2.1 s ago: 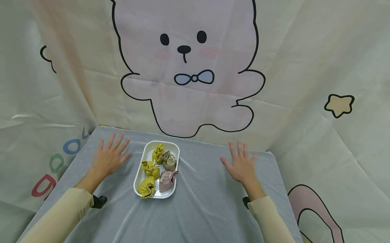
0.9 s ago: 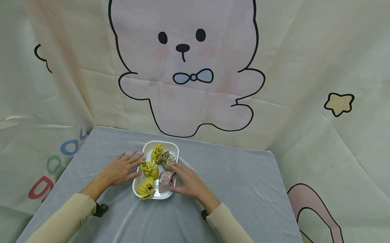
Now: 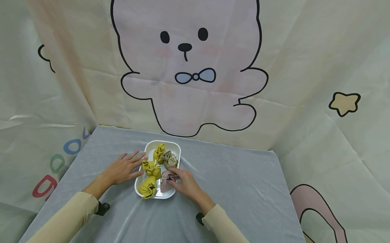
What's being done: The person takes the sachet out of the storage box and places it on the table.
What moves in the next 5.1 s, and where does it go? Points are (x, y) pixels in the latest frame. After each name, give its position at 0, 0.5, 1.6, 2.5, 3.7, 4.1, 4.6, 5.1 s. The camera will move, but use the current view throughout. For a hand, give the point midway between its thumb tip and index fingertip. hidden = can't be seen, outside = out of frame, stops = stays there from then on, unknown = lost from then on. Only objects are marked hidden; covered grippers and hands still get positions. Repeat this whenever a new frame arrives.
pink sachet: (167, 181) (167, 181) (171, 172) (201, 164) hidden (210, 170) stops
right hand: (170, 176) (170, 176) (176, 164) (208, 155) (201, 157) (180, 166) (157, 186) (150, 193)

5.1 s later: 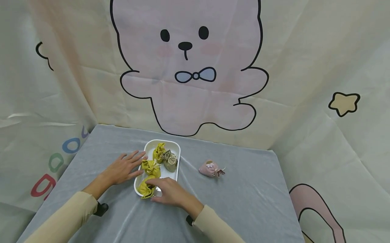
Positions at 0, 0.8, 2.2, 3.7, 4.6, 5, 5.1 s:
yellow sachet: (146, 187) (148, 186) (157, 185) (185, 162) (191, 163) stops
right hand: (150, 193) (151, 192) (160, 180) (191, 156) (195, 157) (194, 156) (193, 155)

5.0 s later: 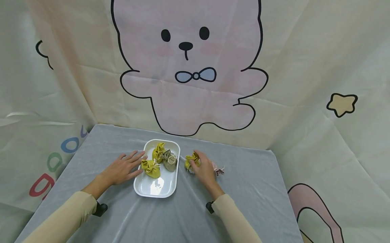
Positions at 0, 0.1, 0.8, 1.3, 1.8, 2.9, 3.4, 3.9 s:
right hand: (194, 156) (192, 155) (175, 154) (168, 155) (167, 155) (167, 161) (169, 160) (170, 159)

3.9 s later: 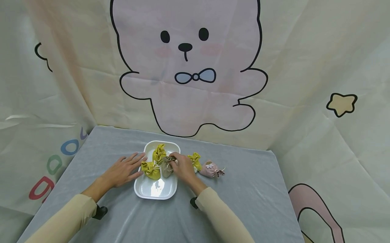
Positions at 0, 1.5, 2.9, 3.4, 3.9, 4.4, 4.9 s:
olive-gray sachet: (168, 167) (182, 165) (196, 179) stops
right hand: (171, 160) (188, 159) (202, 174) (200, 172) (185, 165) (163, 165) (151, 166)

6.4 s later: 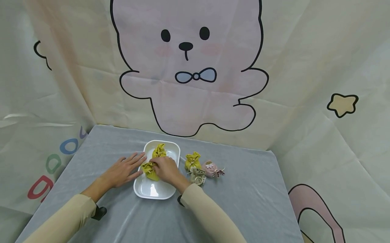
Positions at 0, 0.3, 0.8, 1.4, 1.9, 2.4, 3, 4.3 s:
yellow sachet: (151, 171) (153, 170) (158, 168) (171, 164) (187, 161) (202, 163) (212, 172) (210, 187)
right hand: (153, 165) (155, 164) (160, 162) (175, 157) (193, 154) (211, 156) (221, 167) (219, 181)

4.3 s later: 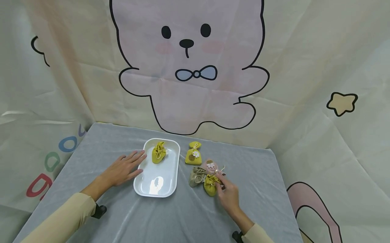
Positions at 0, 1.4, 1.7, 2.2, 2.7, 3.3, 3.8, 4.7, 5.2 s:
right hand: (219, 179) (183, 150) (176, 147) (168, 147) (161, 147) (158, 147) (157, 148) (160, 149) (165, 144)

